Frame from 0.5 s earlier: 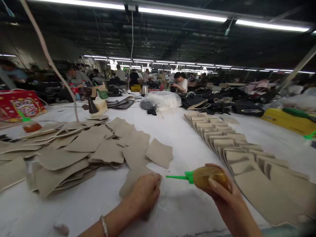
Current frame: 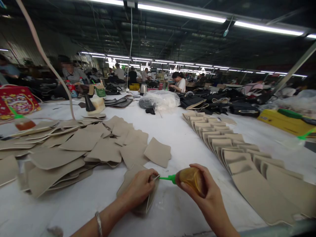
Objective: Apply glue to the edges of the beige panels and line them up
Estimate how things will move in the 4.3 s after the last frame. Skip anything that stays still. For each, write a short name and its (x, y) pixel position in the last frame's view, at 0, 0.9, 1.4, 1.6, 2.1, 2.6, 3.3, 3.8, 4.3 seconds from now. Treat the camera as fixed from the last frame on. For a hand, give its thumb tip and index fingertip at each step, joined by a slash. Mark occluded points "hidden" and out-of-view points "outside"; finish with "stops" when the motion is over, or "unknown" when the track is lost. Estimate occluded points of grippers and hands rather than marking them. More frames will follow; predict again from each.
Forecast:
glue bottle with green nozzle: (190, 180) (189, 176) (189, 174) (187, 185) (187, 187) (186, 196) (188, 191) (188, 187) (187, 196)
right hand: (184, 181)/(191, 167) (184, 175)/(189, 168) (185, 174)/(189, 167) (184, 181)/(186, 174) (183, 187)/(186, 177) (183, 196)/(185, 183) (183, 196)/(187, 179) (185, 190)/(189, 173) (184, 197)/(186, 179)

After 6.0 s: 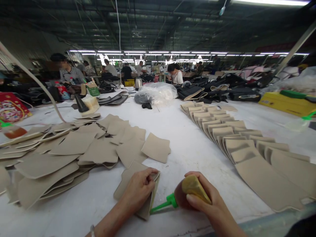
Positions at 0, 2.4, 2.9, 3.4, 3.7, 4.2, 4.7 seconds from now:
glue bottle with green nozzle: (191, 193) (220, 145) (219, 150) (218, 165) (214, 172) (216, 178) (224, 176)
beige panel: (136, 188) (173, 111) stops
beige panel: (156, 147) (156, 147) (167, 170) (148, 188) (143, 187) stops
left hand: (152, 182)/(159, 174) (168, 134)/(167, 131) (175, 190)/(187, 179) (134, 190)/(142, 191) (154, 203)/(156, 185) (151, 206)/(155, 195) (155, 201)/(159, 189)
right hand: (189, 192)/(188, 179) (226, 141)/(210, 137) (225, 144)/(209, 142) (222, 161)/(218, 154) (216, 170)/(210, 161) (216, 174)/(209, 164) (224, 174)/(219, 161)

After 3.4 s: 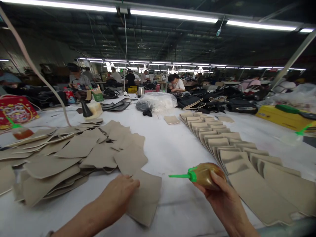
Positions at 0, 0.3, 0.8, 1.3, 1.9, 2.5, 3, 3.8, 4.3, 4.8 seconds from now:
glue bottle with green nozzle: (207, 176) (203, 182) (205, 188) (212, 187) (187, 185) (181, 181) (184, 177) (184, 183) (181, 201) (184, 197)
beige panel: (143, 196) (138, 195) (139, 195) (137, 193) (136, 190) stops
left hand: (129, 197)/(136, 198) (148, 211)/(151, 194) (145, 214)/(149, 204) (149, 209)/(153, 198) (149, 186)/(157, 184) (150, 189)/(156, 186) (151, 189)/(156, 186) (150, 189)/(157, 182) (152, 190)/(156, 179) (152, 190)/(156, 179)
right hand: (211, 172)/(208, 166) (204, 181)/(200, 172) (204, 185)/(200, 175) (211, 184)/(208, 173) (180, 188)/(187, 170) (174, 183)/(181, 169) (179, 178)/(185, 169) (180, 187)/(184, 175) (178, 199)/(181, 185) (180, 201)/(184, 187)

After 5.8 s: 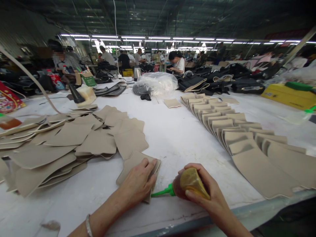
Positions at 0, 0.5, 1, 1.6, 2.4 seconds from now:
glue bottle with green nozzle: (189, 184) (191, 170) (194, 163) (193, 169) (191, 175)
right hand: (187, 187)/(189, 169) (188, 172)/(192, 159) (188, 167)/(195, 154) (187, 171)/(195, 157) (188, 175)/(192, 165)

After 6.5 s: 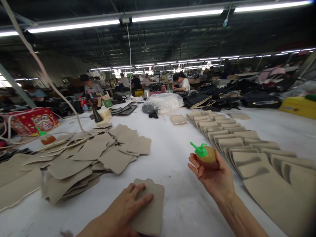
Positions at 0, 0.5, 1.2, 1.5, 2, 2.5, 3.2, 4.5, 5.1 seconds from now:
glue bottle with green nozzle: (207, 157) (216, 190) (199, 189) (182, 183) (178, 179) (180, 177) (178, 186) (180, 193) (180, 186)
beige panel: (146, 205) (148, 200) (136, 190) (132, 186) (130, 183) (131, 184) (131, 184) (131, 186) (133, 183)
left hand: outside/(153, 197) (155, 220)/(157, 199) (147, 188)/(159, 179) (147, 185)/(159, 177) (148, 186)/(158, 180) (150, 186)/(158, 177) stops
right hand: (214, 151)/(200, 149) (218, 188)/(214, 177) (194, 191)/(201, 175) (175, 186)/(182, 168) (170, 182)/(177, 167) (173, 178)/(181, 167) (173, 184)/(179, 174) (176, 195)/(181, 182) (177, 187)/(181, 174)

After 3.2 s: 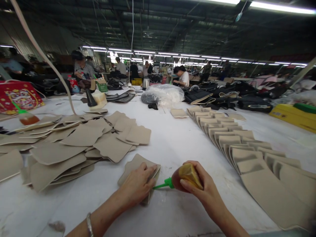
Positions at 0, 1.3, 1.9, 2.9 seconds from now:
glue bottle with green nozzle: (186, 178) (188, 185) (187, 178) (192, 172)
right hand: (182, 176)/(186, 166) (185, 188)/(188, 174) (185, 179)/(187, 167) (187, 174)/(194, 162)

